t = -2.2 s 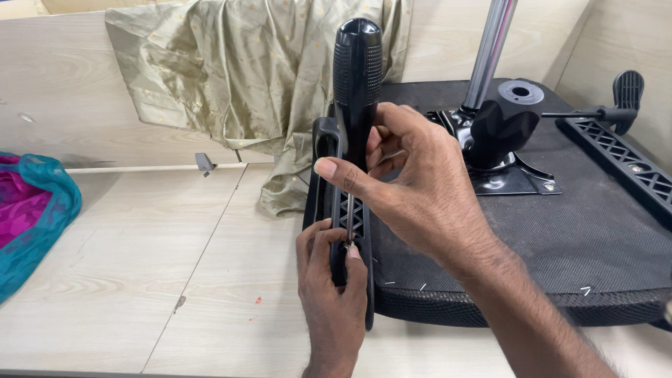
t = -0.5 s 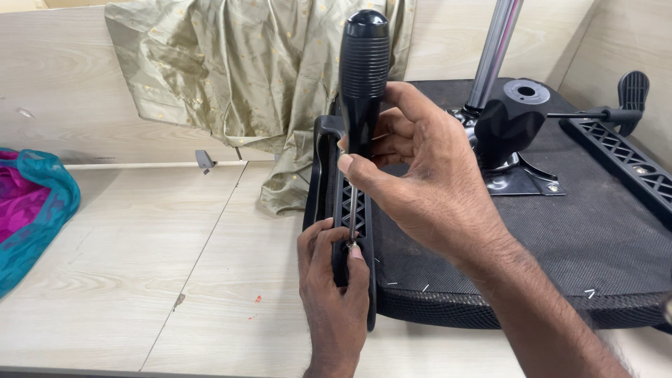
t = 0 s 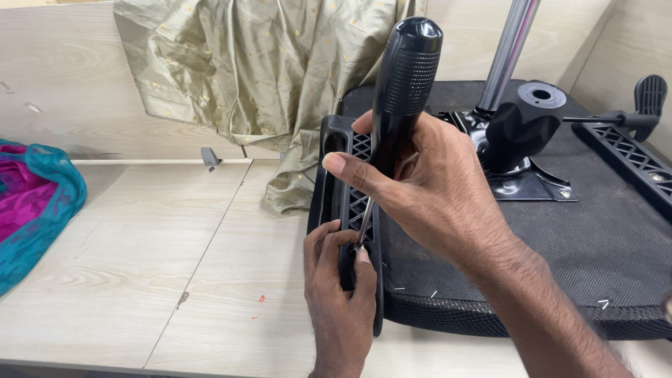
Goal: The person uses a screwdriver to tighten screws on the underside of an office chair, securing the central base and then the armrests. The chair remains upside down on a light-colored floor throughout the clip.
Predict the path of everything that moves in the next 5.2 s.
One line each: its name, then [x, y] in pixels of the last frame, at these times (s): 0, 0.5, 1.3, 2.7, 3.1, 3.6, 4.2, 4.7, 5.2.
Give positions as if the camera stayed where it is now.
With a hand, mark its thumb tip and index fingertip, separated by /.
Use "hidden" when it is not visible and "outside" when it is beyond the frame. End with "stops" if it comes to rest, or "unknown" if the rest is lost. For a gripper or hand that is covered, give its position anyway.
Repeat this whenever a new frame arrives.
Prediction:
black-handled screwdriver: [390, 128] [376, 126] [369, 127] [365, 127] [365, 126] [369, 127] [379, 124] stops
right hand: [341, 167]/[373, 142] [339, 171]/[375, 113] [352, 154]/[378, 89] [338, 164]/[366, 132] [354, 149]/[364, 94] [356, 150]/[374, 80] [367, 140]/[395, 63] [359, 148]/[383, 91] [379, 145]/[402, 62]

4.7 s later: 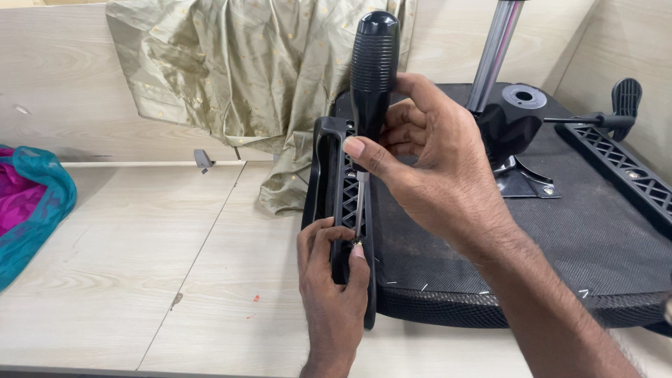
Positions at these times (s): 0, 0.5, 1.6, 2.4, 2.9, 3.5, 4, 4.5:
black-handled screwdriver: [369, 124] [371, 124] [426, 127] [382, 130] [382, 127] [410, 106] [378, 81] [369, 84]
metal screw: [357, 244] [360, 243] [278, 249] [260, 255] [254, 260] stops
left hand: [359, 246]/[355, 237] [364, 247]/[361, 238] [274, 232]/[282, 232] [262, 260]/[252, 250] [258, 265]/[239, 260] [267, 248]/[241, 246] [344, 146]/[360, 169] [350, 145]/[364, 172]
right hand: [353, 146]/[375, 92] [372, 143]/[393, 64] [413, 127]/[450, 106] [371, 134]/[401, 111] [370, 132]/[400, 108] [394, 112]/[435, 79] [367, 86]/[401, 27] [357, 89]/[384, 34]

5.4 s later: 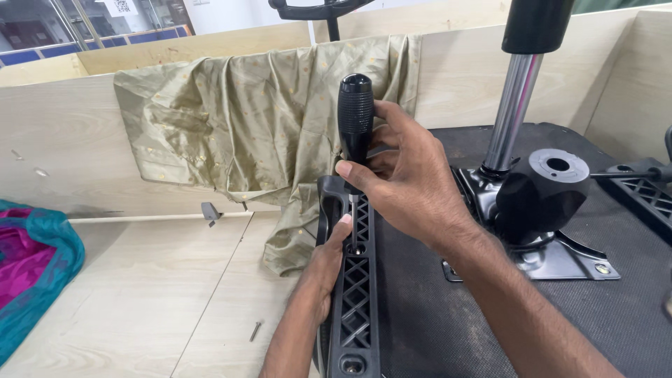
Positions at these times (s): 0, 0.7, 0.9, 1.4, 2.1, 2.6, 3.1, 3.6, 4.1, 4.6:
black-handled screwdriver: [356, 158] [355, 157] [357, 156] [351, 158] [347, 156] [343, 158] [341, 155] [347, 155] [347, 155] [341, 156]
left hand: [347, 215]/[354, 243] [345, 217]/[348, 245] [344, 217]/[345, 244] [365, 207]/[346, 237] [349, 204]/[336, 218] [357, 207]/[361, 200] [353, 209]/[358, 216] [360, 208]/[356, 216] [367, 209]/[357, 222] [371, 210]/[353, 224]
right hand: [345, 165]/[365, 109] [345, 164]/[363, 107] [343, 162]/[370, 72] [324, 132]/[348, 66] [316, 147]/[328, 78] [339, 142]/[337, 86] [323, 163]/[339, 119] [340, 164]/[344, 108] [321, 169]/[345, 114] [342, 170]/[341, 115]

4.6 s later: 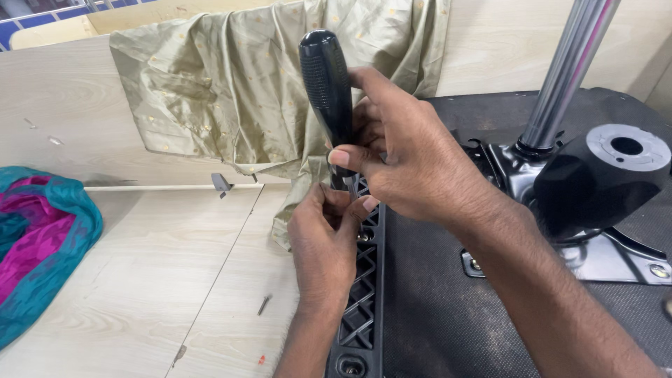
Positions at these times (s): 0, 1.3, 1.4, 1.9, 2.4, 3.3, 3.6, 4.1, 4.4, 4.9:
black-handled screwdriver: [339, 132] [342, 129] [346, 128] [340, 130] [350, 126] [355, 127] [348, 128] [343, 135] [359, 129] [355, 124]
left hand: [376, 196]/[355, 210] [366, 204]/[358, 208] [373, 205]/[358, 208] [370, 204]/[369, 200] [362, 199]/[368, 205] [374, 206]/[364, 211] [383, 220]/[371, 216] [377, 224]/[369, 222] [379, 226]/[366, 219] [384, 222]/[366, 227]
right hand: [338, 149]/[338, 80] [328, 164]/[345, 136] [331, 159]/[345, 122] [342, 154]/[341, 88] [325, 158]/[345, 127] [337, 152]/[350, 113] [350, 146]/[346, 80] [319, 159]/[344, 143] [331, 149]/[354, 135] [326, 151]/[351, 120]

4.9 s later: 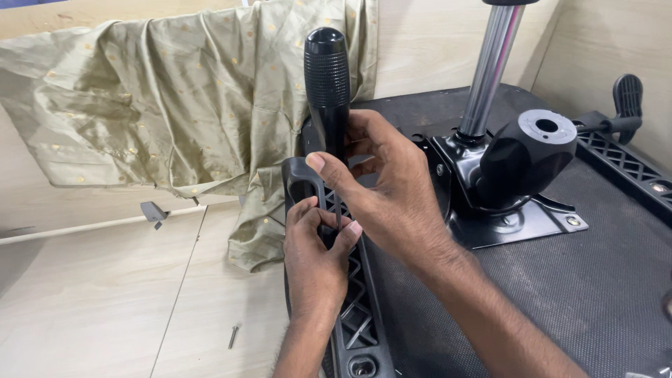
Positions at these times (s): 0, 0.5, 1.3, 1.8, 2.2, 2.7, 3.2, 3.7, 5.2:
black-handled screwdriver: [331, 132] [338, 132] [330, 132] [324, 131] [305, 138] [325, 137] [320, 137] [353, 131] [352, 129]
left hand: [365, 223]/[346, 231] [355, 226]/[345, 235] [352, 218]/[344, 227] [345, 216]/[331, 201] [337, 212]/[333, 200] [334, 217]/[338, 209] [341, 218]/[339, 221] [375, 240]/[340, 210] [362, 233]/[344, 221]
right hand: [315, 160]/[331, 128] [320, 179]/[344, 135] [327, 194]/[343, 146] [332, 196]/[329, 140] [321, 204]/[319, 158] [314, 197]/[333, 153] [325, 202]/[332, 158] [340, 195]/[346, 159] [332, 186]/[342, 159]

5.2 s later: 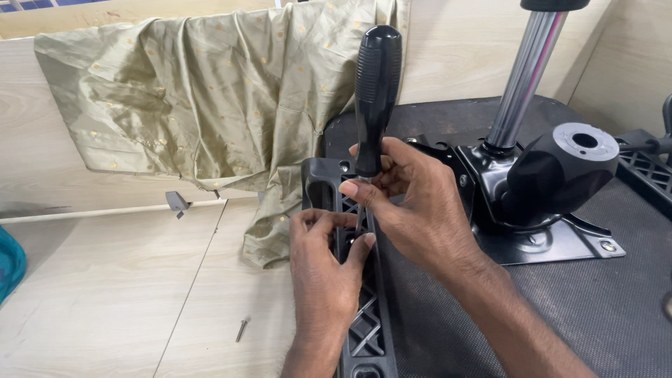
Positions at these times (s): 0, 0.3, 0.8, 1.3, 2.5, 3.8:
black-handled screwdriver: [371, 132] [372, 132] [362, 132] [357, 135] [362, 133] [382, 139]
left hand: [374, 239]/[356, 225] [376, 239]/[354, 229] [361, 220]/[366, 212] [350, 220]/[358, 218] [371, 230]/[358, 219] [369, 251]/[347, 230]
right hand: [346, 189]/[358, 162] [356, 191]/[359, 142] [347, 191]/[350, 151] [338, 205]/[362, 198] [353, 205]/[349, 135] [359, 140]/[365, 125]

